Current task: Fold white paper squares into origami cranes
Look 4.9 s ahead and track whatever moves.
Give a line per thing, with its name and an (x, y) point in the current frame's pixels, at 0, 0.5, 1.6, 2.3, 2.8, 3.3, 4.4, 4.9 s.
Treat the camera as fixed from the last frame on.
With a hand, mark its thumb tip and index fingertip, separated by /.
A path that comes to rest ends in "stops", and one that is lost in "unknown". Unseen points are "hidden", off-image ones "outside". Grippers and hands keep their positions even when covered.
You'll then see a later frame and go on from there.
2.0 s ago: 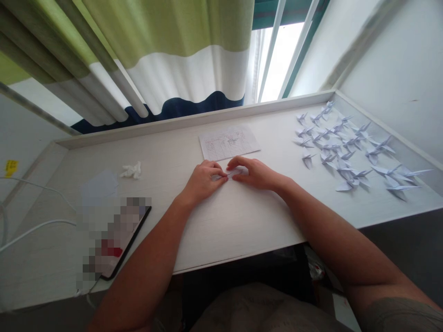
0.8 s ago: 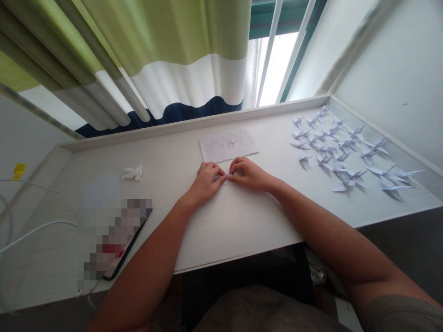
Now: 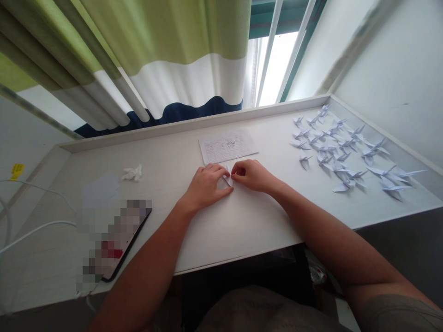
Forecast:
left hand: (230, 188)/(229, 180) (225, 182)/(227, 184) (223, 180)/(224, 184) (225, 181)/(223, 181) (226, 182)/(223, 179) (227, 181)/(223, 179) (224, 181)/(225, 177) (215, 179)/(224, 175)
right hand: (236, 176)/(233, 180) (230, 181)/(227, 183) (227, 180)/(229, 183) (228, 180)/(228, 182) (229, 182)/(230, 181) (227, 179)/(229, 177) (232, 180)/(228, 177) (233, 181)/(224, 177)

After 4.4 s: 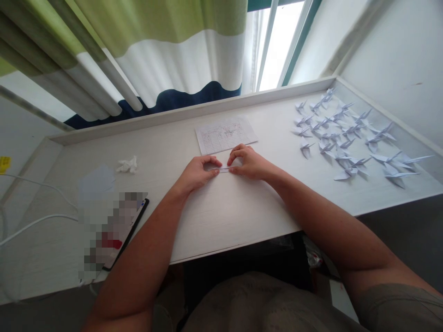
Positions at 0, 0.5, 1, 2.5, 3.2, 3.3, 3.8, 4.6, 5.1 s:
left hand: (221, 171)/(222, 167) (213, 169)/(222, 165) (216, 164)/(217, 164) (218, 178)/(218, 181) (217, 177)/(218, 178) (217, 177)/(218, 178) (218, 176)/(216, 178) (217, 175)/(217, 175) (221, 175)/(222, 170)
right hand: (229, 170)/(226, 167) (231, 171)/(222, 167) (227, 173)/(223, 173) (220, 178)/(221, 181) (222, 174)/(221, 174) (222, 173)/(220, 172) (226, 168)/(224, 168) (223, 173)/(218, 168) (225, 172)/(221, 172)

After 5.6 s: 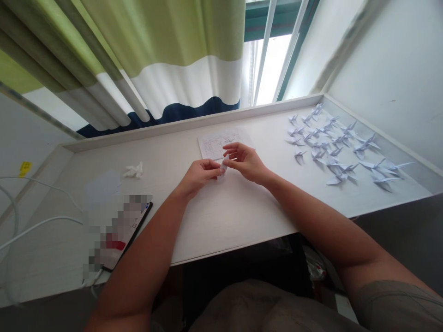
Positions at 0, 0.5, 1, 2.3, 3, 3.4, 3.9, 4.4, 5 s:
left hand: (227, 170)/(221, 170) (226, 167)/(216, 164) (226, 165)/(218, 166) (224, 161)/(216, 157) (225, 162)/(218, 160) (226, 162)/(218, 158) (226, 163)/(218, 164) stops
right hand: (222, 162)/(223, 150) (221, 163)/(225, 168) (220, 164)/(225, 168) (223, 166)/(223, 169) (219, 170)/(227, 173) (221, 168)/(229, 176) (219, 168)/(227, 166) stops

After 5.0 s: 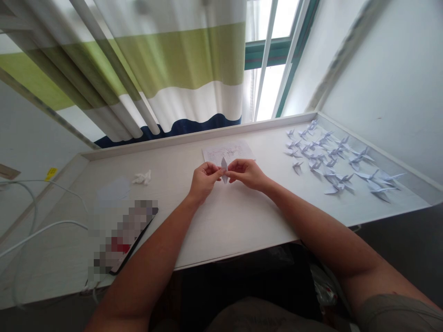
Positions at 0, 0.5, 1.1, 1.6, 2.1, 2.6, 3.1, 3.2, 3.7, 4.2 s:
left hand: (229, 169)/(218, 172) (230, 170)/(226, 168) (231, 173)/(226, 171) (230, 171)/(229, 169) (229, 170)/(228, 168) (227, 167)/(224, 168) (226, 167)/(221, 167) (227, 168)/(221, 164) (229, 167)/(224, 170) (220, 165)/(216, 167)
right hand: (223, 174)/(228, 173) (225, 169)/(228, 169) (226, 169)/(228, 170) (225, 167)/(228, 169) (225, 167)/(228, 168) (223, 167)/(228, 168) (224, 169)/(227, 167) (225, 168)/(228, 168) (225, 169)/(228, 170) (223, 181)/(220, 178)

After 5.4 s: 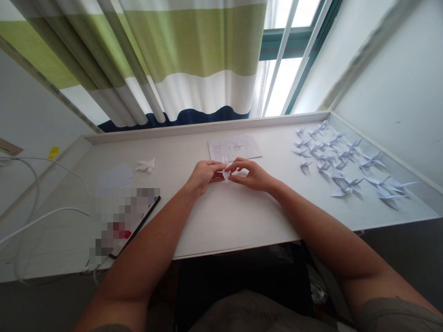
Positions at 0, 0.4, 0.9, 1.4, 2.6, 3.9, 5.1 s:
left hand: (230, 165)/(226, 167) (228, 167)/(228, 168) (232, 166)/(229, 168) (231, 165)/(226, 166) (231, 164)/(231, 165) (237, 163)/(234, 163) (235, 160)/(235, 161)
right hand: (229, 178)/(225, 174) (229, 180)/(225, 175) (230, 176)/(228, 175) (229, 169)/(229, 172) (229, 165)/(233, 169) (232, 164)/(230, 159) (233, 165)/(231, 164)

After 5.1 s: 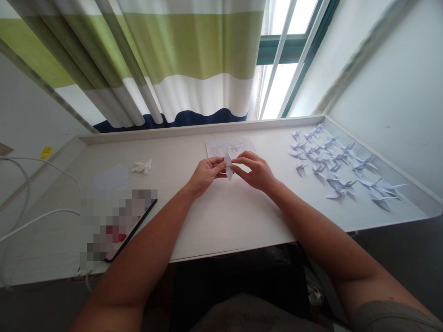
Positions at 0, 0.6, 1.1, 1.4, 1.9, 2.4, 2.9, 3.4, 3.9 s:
partly folded white paper crane: (228, 166) (229, 166) (229, 168) (229, 169) (230, 164) (230, 158) stops
left hand: (233, 162)/(233, 163) (234, 166)/(234, 164) (235, 166)/(230, 166) (236, 166)/(232, 167) (234, 163)/(232, 163) (234, 162)/(224, 153) (233, 161)/(226, 155) stops

